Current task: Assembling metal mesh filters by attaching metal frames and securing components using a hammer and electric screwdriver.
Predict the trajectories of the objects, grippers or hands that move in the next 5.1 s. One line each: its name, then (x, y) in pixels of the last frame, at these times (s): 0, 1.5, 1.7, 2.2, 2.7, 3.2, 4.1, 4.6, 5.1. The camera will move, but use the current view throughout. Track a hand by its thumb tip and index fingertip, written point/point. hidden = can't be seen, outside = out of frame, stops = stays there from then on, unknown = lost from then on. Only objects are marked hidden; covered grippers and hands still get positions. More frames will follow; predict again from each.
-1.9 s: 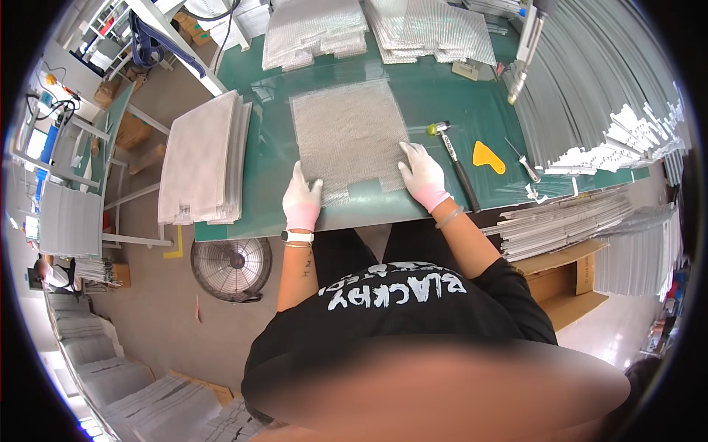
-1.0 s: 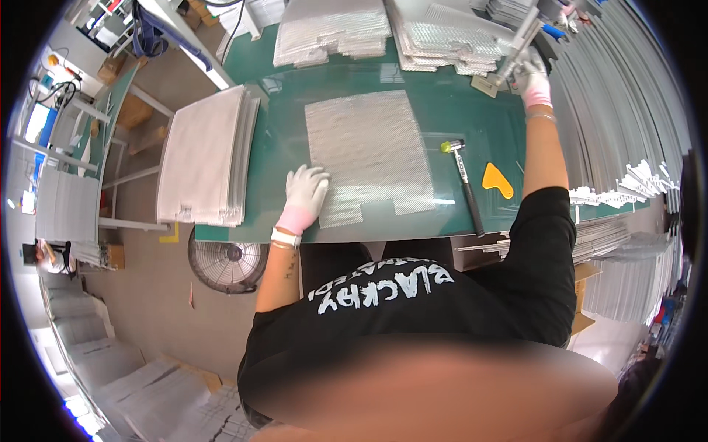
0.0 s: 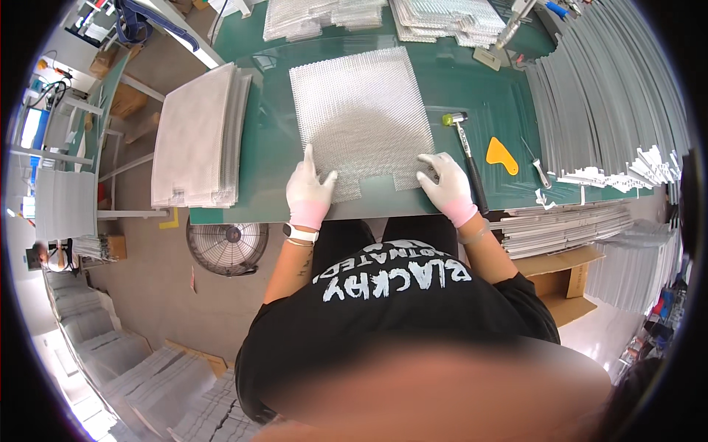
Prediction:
shiny silver mesh sheet: (363, 119) (370, 145) (364, 148) (367, 155) (366, 157) (365, 158) (392, 110) (389, 113) (380, 173)
small gray-green latch: (486, 57) (500, 61) (453, 89) (390, 235) (386, 232) (386, 235) (380, 168) (390, 175) (438, 221)
left hand: (335, 175)/(309, 146) (373, 248)/(374, 246) (355, 218)/(367, 222) (358, 225)/(375, 223) (363, 230)/(373, 229) (376, 232)/(382, 236) (390, 209)/(400, 202) (392, 152)/(393, 120) (405, 205)/(411, 173)
right hand: (423, 175)/(422, 158) (489, 72)/(492, 69) (459, 108)/(463, 105) (396, 227)/(390, 232) (395, 225)/(392, 232) (407, 217)/(399, 224) (400, 222)/(386, 221) (386, 221)/(371, 224) (446, 216)/(424, 222)

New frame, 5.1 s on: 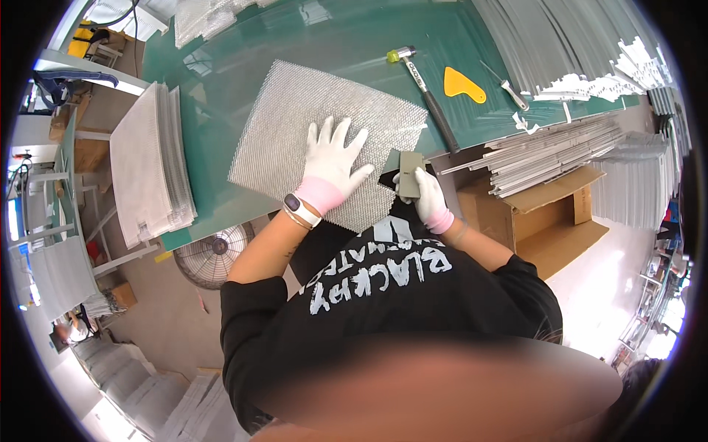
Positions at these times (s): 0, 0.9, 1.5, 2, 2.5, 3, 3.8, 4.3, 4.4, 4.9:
shiny silver mesh sheet: (326, 141) (330, 131) (329, 129) (330, 130) (331, 135) (337, 148) (336, 149) (336, 156) (334, 157) (335, 149)
small gray-green latch: (410, 175) (404, 174) (402, 174) (395, 174) (390, 178) (390, 193) (388, 187) (392, 191) (390, 190) (384, 189)
left hand: (367, 167)/(364, 131) (368, 163)/(364, 121) (372, 182)/(363, 124) (367, 179)/(364, 126) (368, 183)/(370, 138) (372, 189)/(377, 155) (372, 186)/(375, 154) (377, 184)/(373, 158) (376, 183)/(373, 156) (371, 175)/(374, 150)
right hand: (417, 168)/(396, 180) (401, 173)/(386, 173) (400, 172)/(386, 175) (388, 175)/(377, 179) (386, 180)/(375, 185) (404, 172)/(392, 182) (405, 167)/(392, 173) (387, 180)/(383, 186) (386, 176)/(380, 183) (387, 170)/(375, 179)

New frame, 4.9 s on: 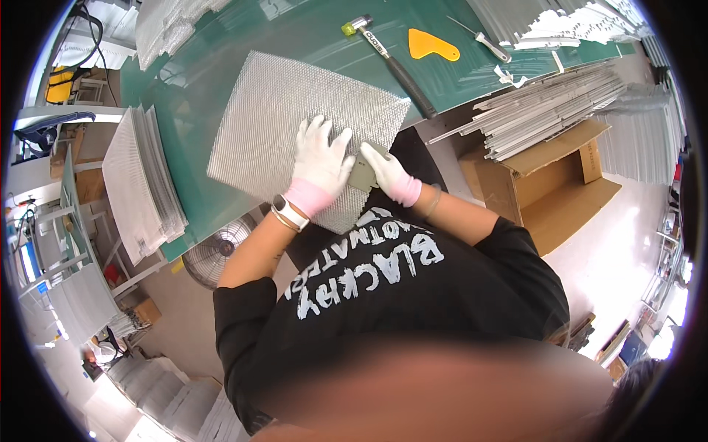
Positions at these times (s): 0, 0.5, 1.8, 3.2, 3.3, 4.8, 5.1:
shiny silver mesh sheet: (304, 135) (296, 94) (239, 58) (239, 58) (239, 58) (242, 65) (233, 53)
small gray-green latch: (366, 168) (336, 139) (255, 103) (255, 103) (255, 103) (286, 111) (303, 128)
bent aluminum frame strip: hidden hidden (423, 194) (381, 168) (381, 168) (400, 160) (404, 168)
left hand: (348, 156)/(346, 129) (334, 150)/(320, 97) (204, 215)/(238, 204) (303, 69)/(317, 55) (302, 68)/(316, 54) (225, 168)/(210, 142) (227, 194)/(168, 181)
right hand: (365, 147)/(356, 158) (444, 135)/(444, 139) outside/(419, 1) (348, 112)/(339, 85) (349, 113)/(340, 86) (351, 70)/(346, 70) (381, 87)/(361, 75)

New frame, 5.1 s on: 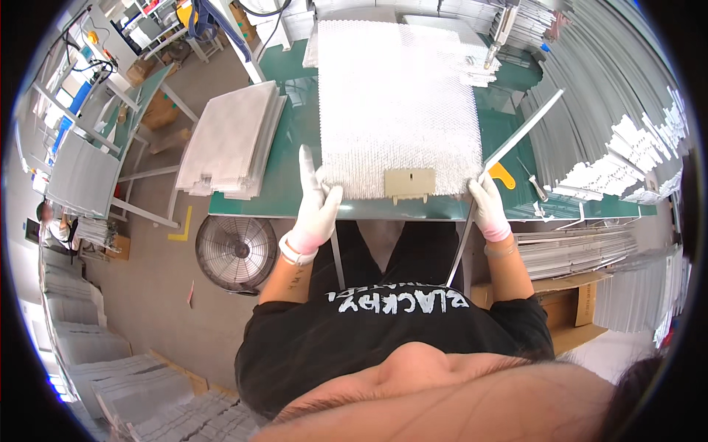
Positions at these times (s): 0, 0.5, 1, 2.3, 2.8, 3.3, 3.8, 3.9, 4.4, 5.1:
shiny silver mesh sheet: (398, 108) (373, 5) (365, 29) (384, 143) (375, 147) (396, 233) (387, 199) (395, 177) (369, 134) (368, 138)
small gray-green latch: (409, 182) (377, 91) (374, 121) hidden (384, 186) (384, 188) (377, 172) (392, 164) (375, 189) (375, 188)
bent aluminum frame strip: (465, 234) (469, 162) (457, 147) (471, 151) (463, 155) (462, 200) (453, 168) (457, 155) (450, 121) (454, 121)
left hand: (337, 189)/(302, 147) (300, 93)/(298, 77) (313, 128)/(310, 117) (321, 169)/(312, 155) (273, 122)/(277, 111) (343, 229)/(372, 218) (266, 235)/(344, 227) (256, 234)/(303, 203) (273, 102)/(266, 95) (277, 118)/(266, 103)
right hand: (469, 181)/(459, 170) (466, 88)/(479, 116) (446, 120)/(442, 110) (445, 161)/(444, 148) (475, 103)/(466, 100) (492, 262)/(481, 243) (501, 212)/(484, 204) (495, 167)/(485, 168) (410, 195)/(434, 175) (425, 192)/(431, 170)

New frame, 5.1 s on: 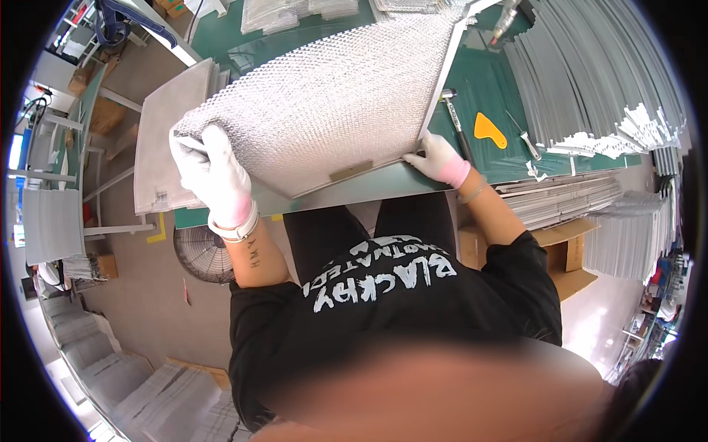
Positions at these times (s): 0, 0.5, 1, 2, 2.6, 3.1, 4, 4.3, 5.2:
shiny silver mesh sheet: (332, 110) (354, 141) (368, 208) (393, 251) (332, 147) (348, 119) (361, 128) (361, 125) (337, 167)
small gray-green latch: (351, 170) (352, 168) (353, 176) (355, 185) (350, 175) (343, 161) (368, 182) (374, 183) (360, 196)
bent aluminum frame strip: (440, 83) (450, 130) (448, 154) (454, 180) (515, 109) (445, 110) (467, 136) (469, 137) (441, 159)
left hand: (211, 127)/(193, 111) (224, 186)/(219, 172) (313, 207)/(312, 186) (311, 212)/(324, 200) (226, 186)/(222, 187) (254, 136)/(246, 117) (243, 142)/(234, 132) (241, 141)/(233, 129) (264, 164)/(244, 147)
right hand: (406, 157)/(409, 131) (486, 93)/(472, 82) (515, 172)/(484, 162) (498, 240)/(495, 231) (453, 109)/(446, 102) (474, 60)/(465, 53) (461, 92)/(572, 61) (463, 104)/(511, 26) (411, 126)/(382, 113)

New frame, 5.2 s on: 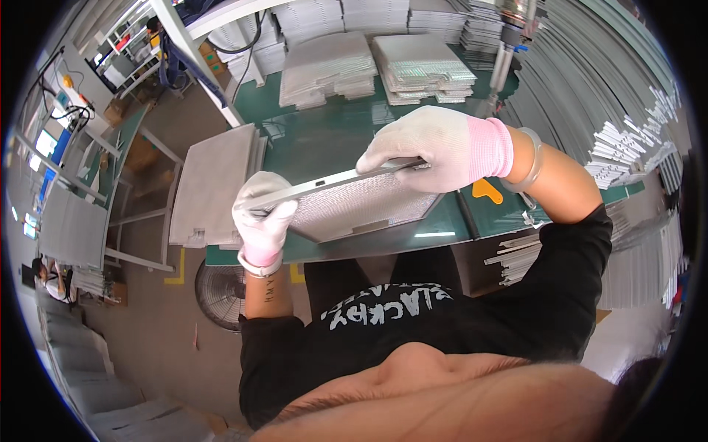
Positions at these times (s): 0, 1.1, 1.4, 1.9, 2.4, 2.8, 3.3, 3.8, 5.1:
shiny silver mesh sheet: (354, 206) (345, 196) (358, 179) (321, 165) (334, 156) (334, 157) (332, 157) (349, 159) (356, 143)
small gray-green latch: (370, 227) (353, 230) (364, 226) (325, 193) (287, 159) (287, 160) (287, 160) hidden (315, 133)
bent aluminum frame strip: (426, 199) (426, 198) (438, 169) (422, 184) (422, 179) (422, 179) (420, 180) (445, 179) (428, 190)
hammer with yellow-green tip: (464, 207) (464, 207) (464, 207) (478, 187) (481, 167) (500, 154) (553, 137) (462, 191) (462, 191)
electric screwdriver: (510, 39) (510, 39) (510, 39) (510, 39) (510, 39) (510, 39) (510, 39) (510, 39) (463, 75)
left hand: (302, 203)/(289, 190) (275, 179)/(244, 166) (262, 168)/(244, 150) (419, 164)/(443, 148) (438, 147)/(420, 142) (434, 144)/(418, 142) (430, 148)/(418, 139) (455, 176)/(440, 175) (454, 157)/(456, 148)
right hand: (403, 175)/(383, 167) (389, 161)/(340, 152) (470, 137)/(469, 114) (491, 220)/(487, 193) (513, 201)/(501, 162) (518, 193)/(517, 146) (546, 181)/(550, 135) (501, 155)/(511, 132) outside/(465, 23)

